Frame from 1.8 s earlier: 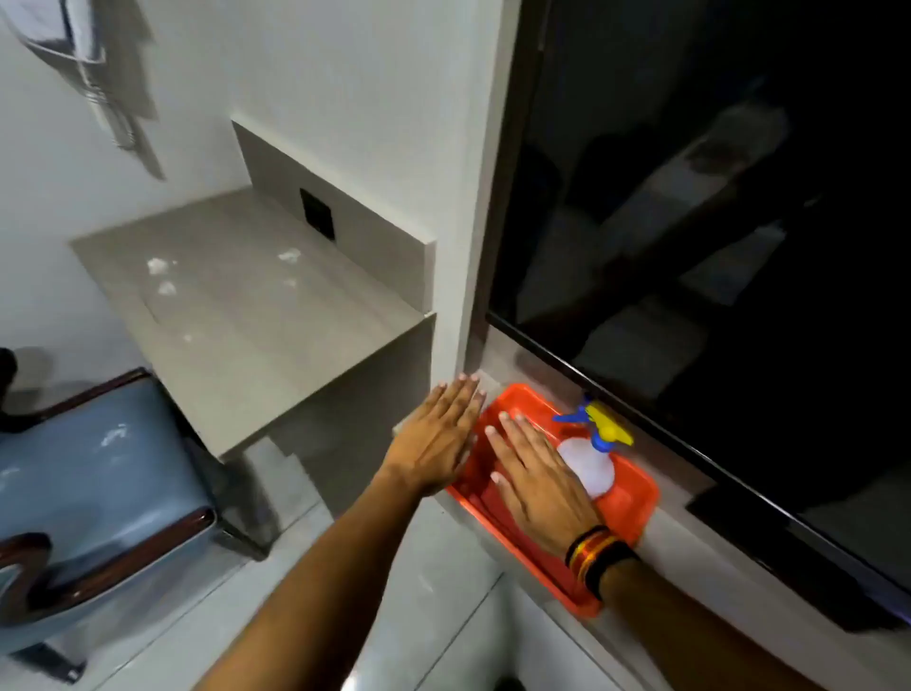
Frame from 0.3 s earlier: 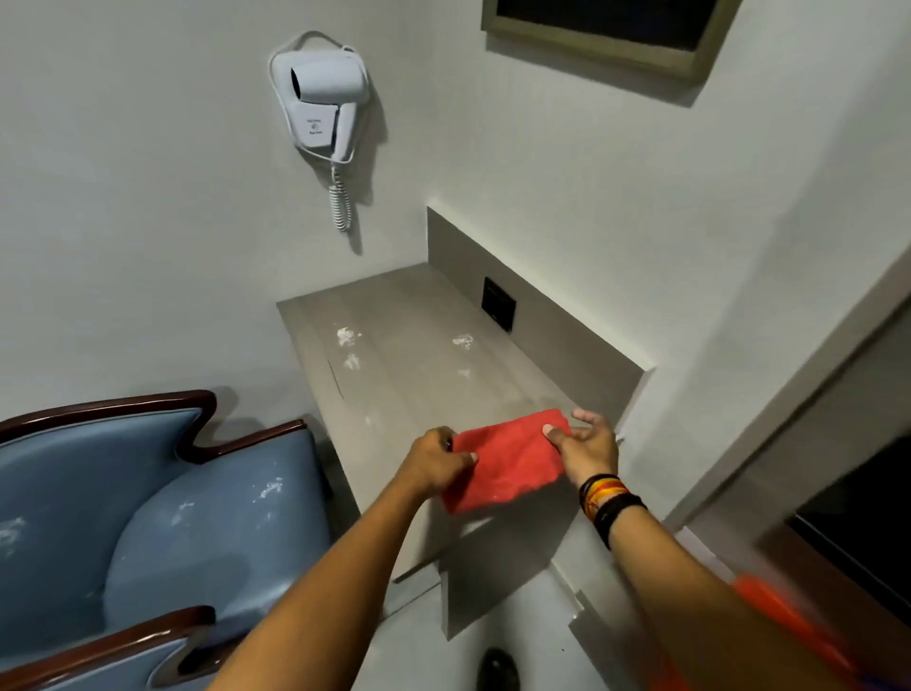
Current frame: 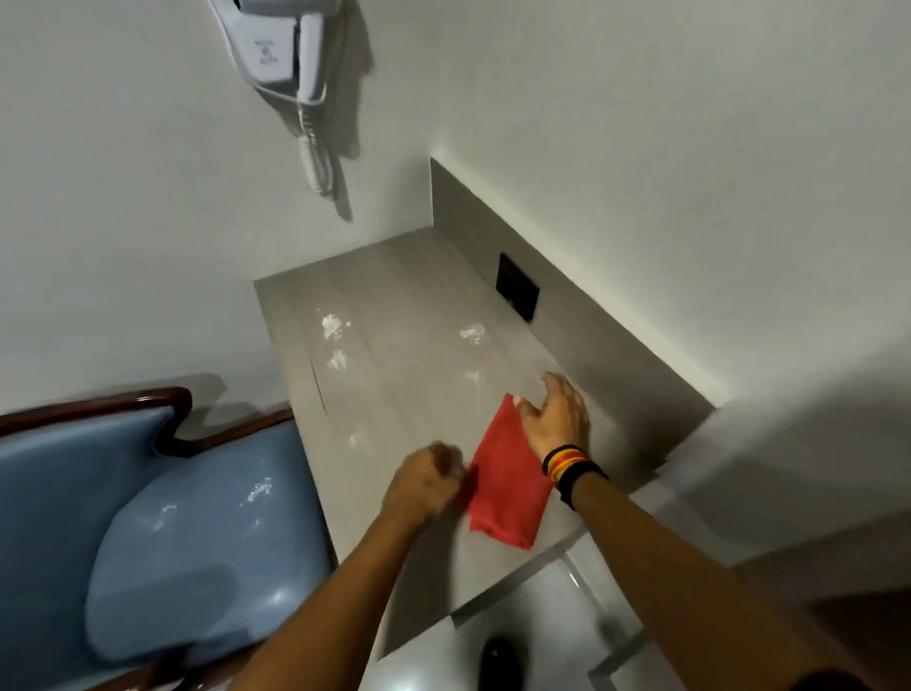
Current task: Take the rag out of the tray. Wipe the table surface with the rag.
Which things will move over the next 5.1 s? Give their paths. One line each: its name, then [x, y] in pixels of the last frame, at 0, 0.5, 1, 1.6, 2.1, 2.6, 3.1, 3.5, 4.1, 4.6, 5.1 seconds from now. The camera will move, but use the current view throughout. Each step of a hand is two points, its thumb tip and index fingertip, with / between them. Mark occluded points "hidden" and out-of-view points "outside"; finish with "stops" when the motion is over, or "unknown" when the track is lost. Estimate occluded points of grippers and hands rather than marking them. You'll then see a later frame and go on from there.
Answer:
red cloth rag: [507, 477] [486, 356] [535, 419] [459, 334] [480, 374] [431, 314] [362, 306] [359, 400] [305, 314] [340, 416] [395, 599]
left hand: [463, 470]/[461, 471] [424, 373]/[416, 345] [424, 374]/[414, 349] [421, 379]/[410, 350] [420, 377]/[409, 350] [420, 347]/[413, 317] [365, 291]/[355, 273] [367, 393]/[352, 367] [305, 294]/[295, 281] [345, 399]/[323, 381] [429, 596]/[408, 545]
right hand: [521, 400]/[544, 380] [471, 344]/[484, 319] [532, 414]/[555, 391] [450, 330]/[460, 310] [472, 365]/[489, 343] [462, 305]/[468, 300] [462, 307]/[468, 297] [452, 310]/[466, 296] [453, 311]/[466, 297] [451, 311]/[465, 296] [448, 410]/[454, 392]

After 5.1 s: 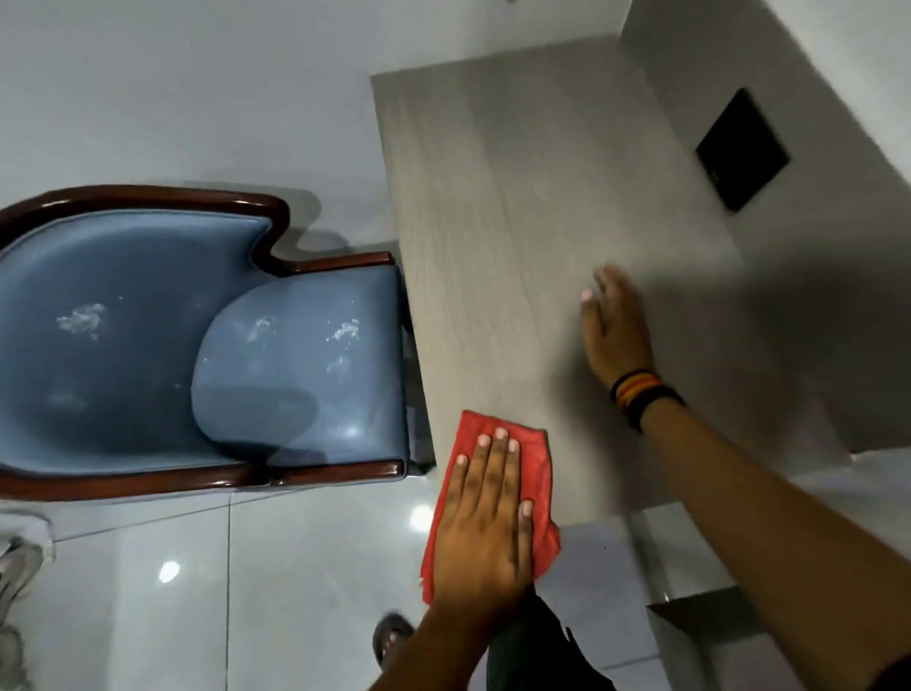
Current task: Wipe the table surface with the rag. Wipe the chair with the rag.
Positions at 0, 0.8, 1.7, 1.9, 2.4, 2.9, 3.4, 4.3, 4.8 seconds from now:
red cloth rag: [492, 502] [345, 458] [353, 363] [343, 326] [295, 422] [326, 322] [250, 323] [253, 401] [247, 414]
left hand: [524, 503]/[510, 444] [324, 476]/[337, 470] [213, 367]/[200, 348] [215, 365]/[202, 346] [212, 364]/[202, 345] [213, 362]/[201, 344] [246, 318]/[237, 295] [228, 401]/[204, 412] [220, 427]/[202, 415]
right hand: [591, 301]/[601, 280] [367, 414]/[379, 387] [337, 335]/[378, 326] [325, 307]/[352, 287] [279, 434]/[259, 406] [308, 304]/[324, 280] [289, 297]/[307, 280] [284, 343]/[291, 321] [264, 398]/[254, 391]

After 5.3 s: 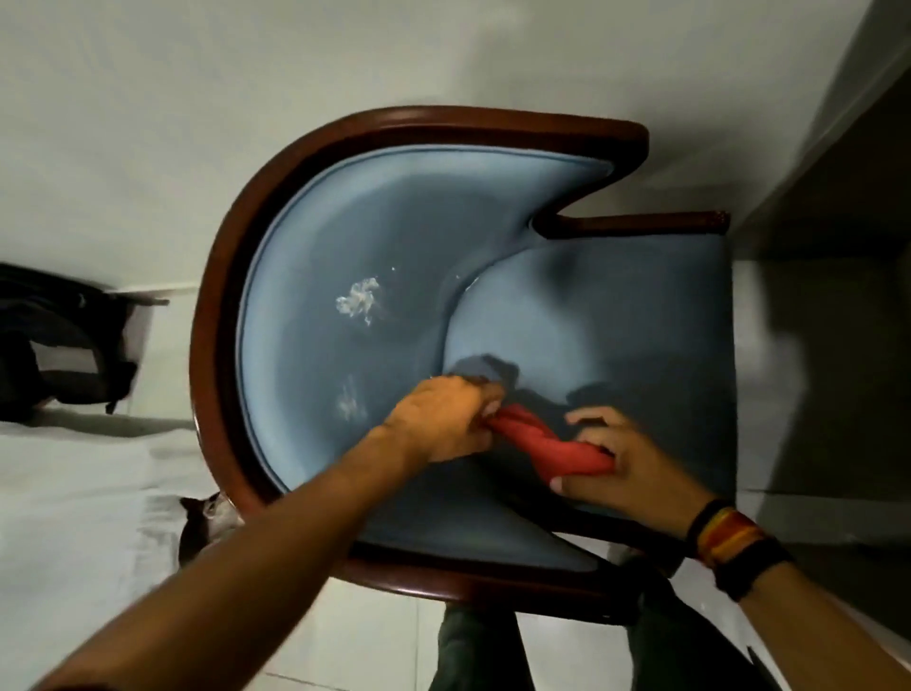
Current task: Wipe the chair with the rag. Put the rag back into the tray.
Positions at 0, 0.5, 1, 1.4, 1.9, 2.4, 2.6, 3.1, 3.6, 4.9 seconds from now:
red cloth rag: [548, 446] [398, 528] [358, 395] [398, 233] [395, 247] [411, 465] [397, 406] [410, 246] [344, 440] hidden
left hand: [485, 440]/[487, 417] [258, 345]/[294, 328] [245, 341]/[299, 321] [249, 339]/[305, 319] [247, 342]/[305, 322] [243, 343]/[297, 324] [243, 342]/[300, 322] [243, 344]/[303, 322] [265, 337]/[305, 321] unknown
right hand: [556, 492]/[576, 476] [384, 479]/[418, 447] [364, 363]/[382, 373] [420, 213]/[446, 230] [397, 224]/[442, 244] [392, 433]/[435, 442] [399, 382]/[421, 393] [421, 229]/[464, 226] [349, 439]/[338, 383] unknown

